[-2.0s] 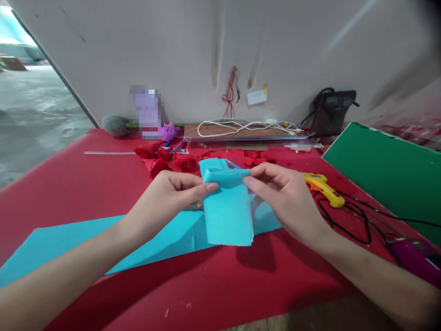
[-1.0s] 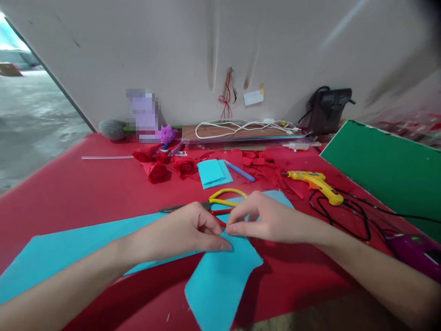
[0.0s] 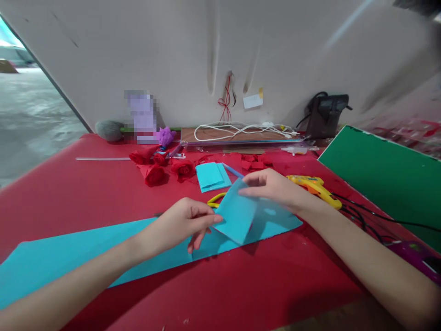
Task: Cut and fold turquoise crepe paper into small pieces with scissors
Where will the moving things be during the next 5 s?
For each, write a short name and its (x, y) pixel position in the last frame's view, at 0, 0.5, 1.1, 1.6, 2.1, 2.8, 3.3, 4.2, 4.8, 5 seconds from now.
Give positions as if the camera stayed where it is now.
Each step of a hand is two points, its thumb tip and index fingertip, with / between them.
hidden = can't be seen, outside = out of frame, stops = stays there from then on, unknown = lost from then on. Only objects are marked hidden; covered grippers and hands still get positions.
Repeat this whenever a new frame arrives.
small folded turquoise crepe paper piece: (236, 211) (207, 172) (208, 163) (215, 192) (212, 186) (219, 189) (219, 189) (207, 210) (194, 240) (199, 238)
left hand: (225, 221)/(209, 239) (225, 240)/(207, 256) (209, 205)/(194, 222) (216, 202)/(213, 203) (196, 184)/(171, 200) (177, 191)/(204, 196) (175, 193)/(205, 201) (214, 221)/(211, 213) (219, 217)/(215, 229) (221, 218)/(216, 232)
right hand: (238, 193)/(236, 192) (200, 161)/(200, 162) (210, 152)/(205, 153) (238, 175)/(227, 169) (243, 180)/(242, 172) (258, 183)/(254, 188) (254, 180)/(246, 186) (227, 212)/(216, 220) (232, 215)/(221, 225) (230, 209)/(227, 214)

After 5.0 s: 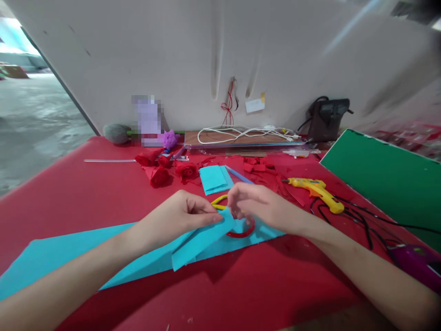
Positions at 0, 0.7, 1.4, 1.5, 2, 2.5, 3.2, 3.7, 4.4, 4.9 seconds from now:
small folded turquoise crepe paper piece: (203, 237) (223, 216) (229, 241) (230, 233) (235, 205) (230, 197) (209, 177) (208, 176) (210, 175) (209, 183)
left hand: (225, 218)/(219, 232) (225, 215)/(218, 231) (232, 232)/(212, 248) (232, 229)/(215, 248) (220, 218)/(214, 231) (220, 206)/(213, 221) (212, 200)/(215, 199) (220, 198)/(220, 180) (208, 157)/(215, 163) (222, 183)/(215, 200)
right hand: (233, 210)/(230, 214) (234, 194)/(244, 207) (233, 229)/(239, 242) (238, 219)/(239, 230) (248, 187)/(248, 193) (241, 189)/(237, 184) (209, 167)/(204, 166) (203, 166)/(205, 166) (213, 160)/(206, 157) (220, 169)/(215, 165)

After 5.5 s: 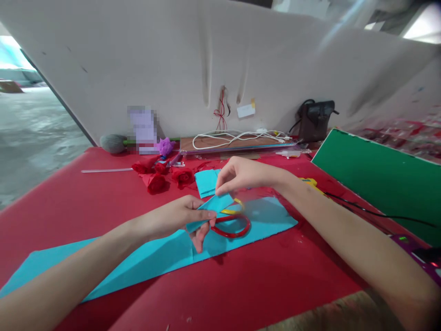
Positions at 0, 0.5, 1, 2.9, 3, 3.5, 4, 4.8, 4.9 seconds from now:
small folded turquoise crepe paper piece: (210, 211) (205, 243) (231, 227) (209, 177) stops
scissors with red and yellow handles: (220, 219) (220, 219) (220, 219) (207, 218) (206, 218) (253, 214) (271, 209) (242, 207) (243, 207)
left hand: (220, 218)/(208, 236) (225, 240)/(224, 254) (199, 255)/(179, 283) (138, 245)/(143, 228) (138, 246)/(141, 228) (135, 252)/(136, 237) (138, 259)/(149, 234) (156, 241)/(161, 221) (157, 241)/(161, 222)
right hand: (221, 193)/(221, 196) (224, 227)/(224, 239) (247, 217)/(251, 228) (228, 223)/(214, 217) (225, 223)/(210, 217) (258, 226)/(247, 205) (270, 218)/(262, 210) (243, 208)/(235, 204) (243, 209)/(235, 205)

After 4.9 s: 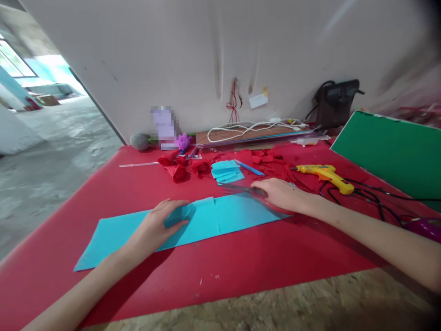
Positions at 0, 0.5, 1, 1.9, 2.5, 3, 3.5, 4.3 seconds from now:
scissors with red and yellow handles: (258, 192) (259, 196) (259, 197) (262, 195) (265, 193) (270, 203) (277, 217) (263, 227)
long turquoise crepe paper strip: (194, 219) (196, 218) (191, 236) (205, 230) (204, 226) (200, 226) (205, 229) (192, 232)
left hand: (186, 218)/(188, 204) (179, 224)/(190, 216) (176, 323)/(197, 296) (190, 240)/(198, 226) (185, 235)/(196, 230) (188, 224)/(192, 222) (183, 235)/(198, 232) (198, 304)/(207, 284)
right hand: (258, 194)/(251, 191) (261, 199)/(254, 195) (261, 199)/(254, 195) (270, 199)/(258, 194) (269, 197)/(261, 194) unknown

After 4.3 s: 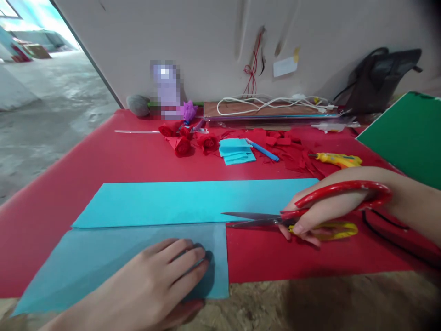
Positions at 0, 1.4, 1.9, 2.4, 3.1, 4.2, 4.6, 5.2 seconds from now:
scissors with red and yellow handles: (287, 219) (279, 216) (288, 214) (295, 213) (277, 217) (264, 223) (255, 220) (246, 221)
left hand: (198, 289)/(208, 268) (177, 245)/(191, 228) (182, 287)/(197, 252) unknown
right hand: (294, 230)/(297, 244) (277, 233)/(309, 236) unknown

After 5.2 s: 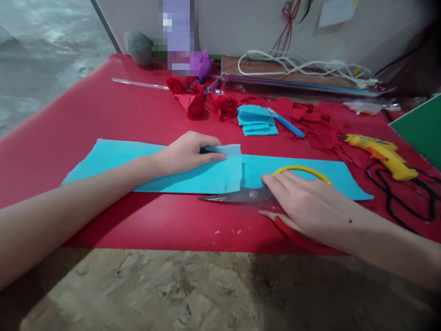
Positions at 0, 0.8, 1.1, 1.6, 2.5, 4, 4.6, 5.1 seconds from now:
scissors with red and yellow handles: (267, 195) (274, 194) (276, 196) (271, 196) (272, 199) (258, 204) (250, 207) (240, 208)
long turquoise crepe paper strip: (215, 175) (219, 177) (221, 178) (221, 181) (223, 182) (222, 182) (227, 180) (228, 179)
left hand: (224, 158)/(214, 160) (229, 158)/(220, 160) (229, 161)/(222, 161) (229, 166)/(225, 163) (229, 165)/(226, 162) stops
right hand: (262, 208)/(267, 185) (266, 217)/(272, 184) (270, 216)/(273, 184) (265, 221)/(269, 184) (274, 206)/(268, 183) (254, 226)/(256, 187) (242, 232)/(249, 190) (231, 232)/(243, 191)

